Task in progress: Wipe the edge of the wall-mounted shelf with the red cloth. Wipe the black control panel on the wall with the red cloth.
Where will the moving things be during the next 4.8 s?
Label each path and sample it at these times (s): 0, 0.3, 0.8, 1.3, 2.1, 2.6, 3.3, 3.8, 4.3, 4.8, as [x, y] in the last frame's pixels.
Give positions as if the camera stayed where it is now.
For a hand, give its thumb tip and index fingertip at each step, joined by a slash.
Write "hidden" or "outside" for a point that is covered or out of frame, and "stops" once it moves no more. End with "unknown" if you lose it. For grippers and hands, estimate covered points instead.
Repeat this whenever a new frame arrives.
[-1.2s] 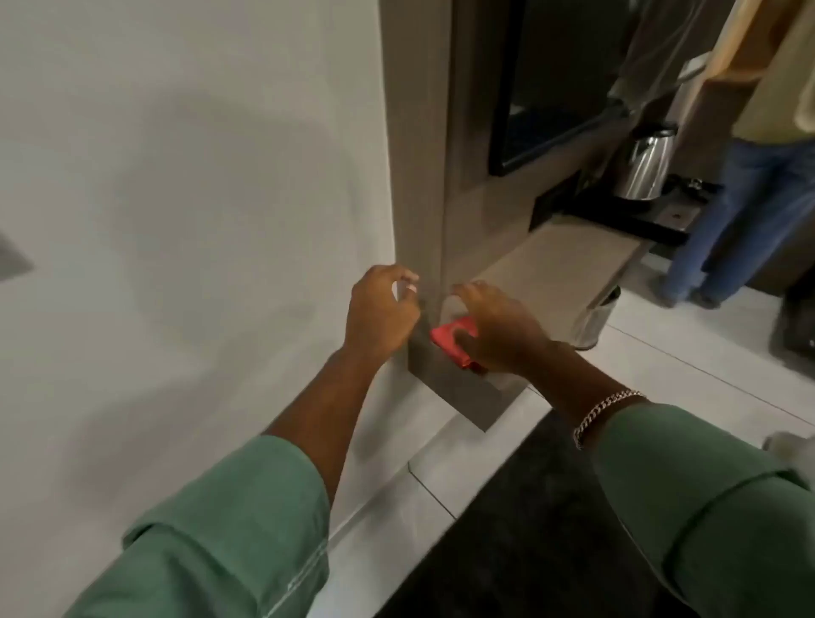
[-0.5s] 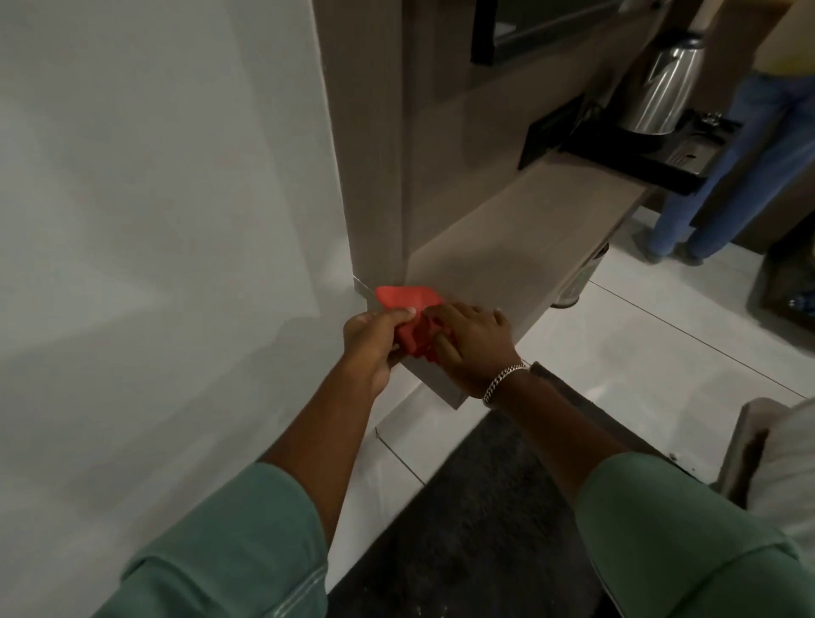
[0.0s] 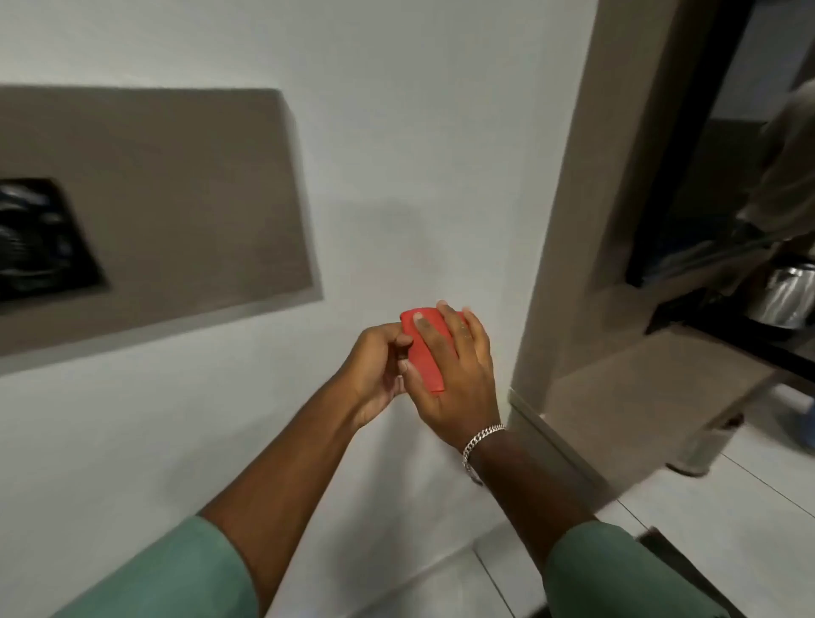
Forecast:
red cloth: [427, 347] [142, 284] outside outside outside outside outside [107, 317] outside outside
left hand: [406, 343]/[432, 337] [131, 297]/[155, 254] outside outside outside outside outside outside outside outside
right hand: [405, 357]/[415, 314] [170, 294]/[158, 231] outside outside outside outside/[18, 229] outside [143, 330]/[138, 285] outside outside

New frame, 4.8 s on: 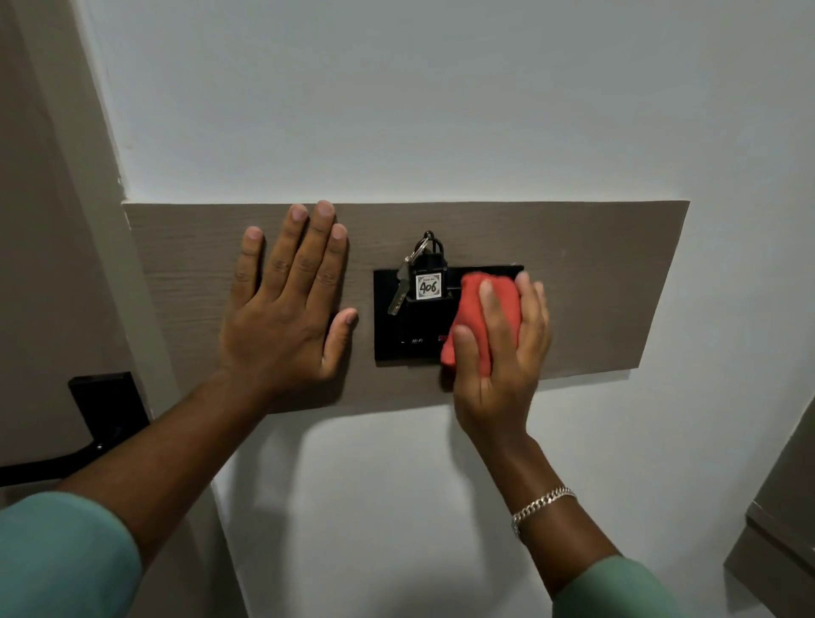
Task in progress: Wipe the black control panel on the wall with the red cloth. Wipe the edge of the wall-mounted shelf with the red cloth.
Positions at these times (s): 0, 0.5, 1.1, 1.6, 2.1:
red cloth: [484, 321] [474, 308] [548, 407] outside outside
left hand: [348, 300]/[330, 221] [348, 302]/[330, 223] [572, 398]/[553, 386] outside outside
right hand: [463, 322]/[485, 284] [453, 307]/[461, 274] [550, 440]/[597, 354] outside outside

